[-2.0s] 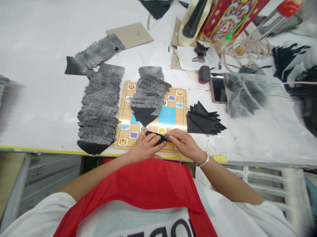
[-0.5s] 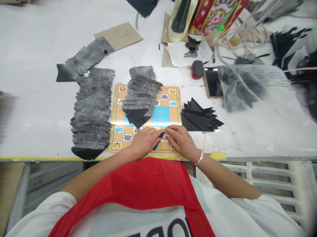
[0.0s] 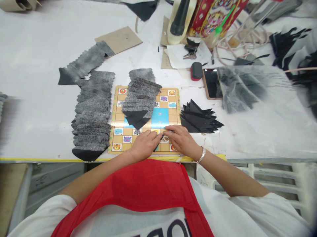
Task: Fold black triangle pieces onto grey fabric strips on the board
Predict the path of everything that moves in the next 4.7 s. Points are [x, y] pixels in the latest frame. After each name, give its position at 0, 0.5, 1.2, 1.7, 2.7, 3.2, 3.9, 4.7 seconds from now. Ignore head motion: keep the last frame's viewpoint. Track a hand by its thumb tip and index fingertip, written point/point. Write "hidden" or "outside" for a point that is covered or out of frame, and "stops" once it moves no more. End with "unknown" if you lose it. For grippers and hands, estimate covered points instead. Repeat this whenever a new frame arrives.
black triangle fabric piece: [158, 139] [155, 138] [154, 138] [154, 138] [155, 138] [154, 139] [154, 140] [188, 121]
left hand: [159, 141]/[161, 135] [158, 143]/[159, 142] [155, 148]/[160, 144] [155, 148]/[159, 143] [154, 147]/[159, 142] [153, 148]/[156, 141] [151, 149]/[155, 144] [139, 137]/[139, 131]
right hand: [170, 138]/[164, 134] [167, 136]/[163, 133] [168, 149]/[163, 138] [167, 150]/[161, 137] [168, 152]/[164, 134] [165, 156]/[160, 140] [161, 140]/[163, 142] [138, 122]/[138, 122]

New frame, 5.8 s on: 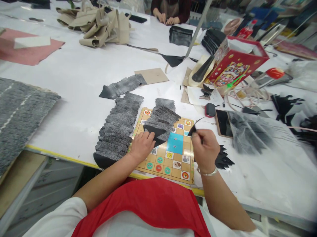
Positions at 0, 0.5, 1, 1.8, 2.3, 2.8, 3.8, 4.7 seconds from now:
black triangle fabric piece: [192, 131] [163, 157] [163, 158] [161, 159] [160, 158] [161, 159] [166, 161] [165, 160]
thin black fabric strip: [199, 120] [204, 178] stops
left hand: [154, 140]/[152, 135] [158, 163]/[161, 155] [160, 164]/[161, 155] [159, 161]/[159, 150] [158, 161]/[156, 148] [157, 161]/[158, 150] [166, 172]/[168, 158] [166, 174]/[171, 163]
right hand: [192, 135]/[190, 135] [166, 157]/[167, 154] [164, 155]/[166, 154] [164, 159]/[161, 153] [162, 159]/[160, 153] [170, 164]/[166, 158] [177, 169]/[172, 163] [178, 172]/[173, 165]

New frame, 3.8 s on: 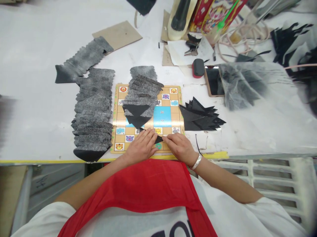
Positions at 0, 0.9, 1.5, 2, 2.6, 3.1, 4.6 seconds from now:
black triangle fabric piece: [155, 138] [154, 137] [152, 140] [152, 141] [189, 118] stops
black triangle fabric piece: hidden hidden hidden hidden [137, 119] [131, 104] [144, 138]
left hand: [157, 148]/[157, 135] [158, 150]/[161, 139] [153, 154]/[150, 134] [154, 157]/[154, 138] [139, 133]/[138, 126] [140, 132]/[138, 127] [137, 147]/[140, 144]
right hand: [167, 143]/[162, 138] [170, 145]/[164, 139] [165, 144]/[158, 137] [161, 142]/[160, 140] [154, 117]/[152, 113] [140, 103]/[139, 106] [150, 148]/[153, 147]

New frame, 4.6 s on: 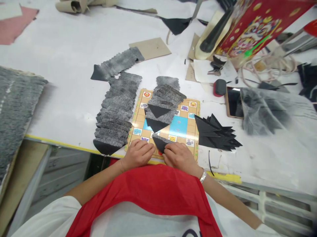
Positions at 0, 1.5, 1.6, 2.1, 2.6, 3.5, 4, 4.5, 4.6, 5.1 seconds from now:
black triangle fabric piece: [160, 143] [157, 144] [157, 145] [157, 145] [158, 145] [163, 147] stops
left hand: [152, 150]/[156, 148] [154, 150]/[153, 143] [154, 149]/[154, 140] [156, 149]/[154, 135] [157, 149]/[157, 137] [164, 157]/[163, 139] [167, 161]/[168, 144] [166, 163]/[170, 147] stops
right hand: [165, 154]/[166, 154] [162, 143]/[157, 137] [162, 143]/[157, 137] [161, 144]/[156, 137] [162, 145]/[158, 139] [172, 153]/[168, 147] [176, 155]/[172, 150] [182, 155]/[178, 150] [181, 155]/[177, 149] [177, 158]/[173, 152]

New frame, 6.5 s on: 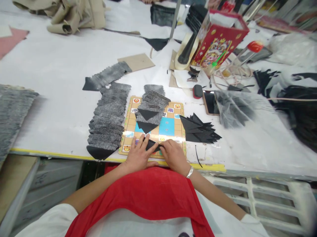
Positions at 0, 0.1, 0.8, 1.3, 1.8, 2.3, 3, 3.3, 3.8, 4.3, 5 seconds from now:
black triangle fabric piece: [152, 145] [152, 146] [190, 127] stops
black triangle fabric piece: hidden hidden [147, 123] [147, 123] [149, 109] [164, 88] [162, 146] [159, 145] [158, 146] [157, 147] [153, 145]
left hand: [157, 163]/[158, 143] [157, 164]/[157, 142] [152, 137]/[150, 128] [154, 139]/[150, 129] [155, 132]/[149, 125] [158, 123]/[154, 116] [153, 146]/[157, 141] [154, 150]/[156, 143] [153, 150]/[155, 144] [154, 150]/[154, 139] [152, 148]/[149, 134]
right hand: [164, 147]/[162, 146] [160, 146]/[161, 147] [156, 117]/[155, 115] [153, 112]/[154, 114] [157, 104]/[156, 105] [172, 89]/[172, 91] [169, 151]/[167, 149] [158, 143]/[161, 140] [159, 141]/[159, 141] [160, 144]/[156, 139] [155, 144]/[152, 138]

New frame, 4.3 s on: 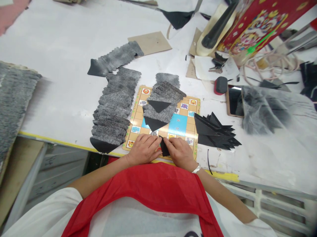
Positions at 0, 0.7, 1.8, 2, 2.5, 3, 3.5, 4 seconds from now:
left hand: [161, 151]/[161, 139] [159, 149]/[157, 133] [166, 159]/[166, 139] [167, 161]/[167, 142] [167, 164]/[171, 147] [167, 163]/[171, 147] [167, 165]/[172, 148] [165, 164]/[168, 142]
right hand: [168, 145]/[164, 139] [162, 144]/[160, 137] [172, 153]/[169, 147] [174, 155]/[170, 148] [178, 158]/[174, 153] [179, 158]/[174, 151] [181, 156]/[175, 150] [174, 159]/[172, 150]

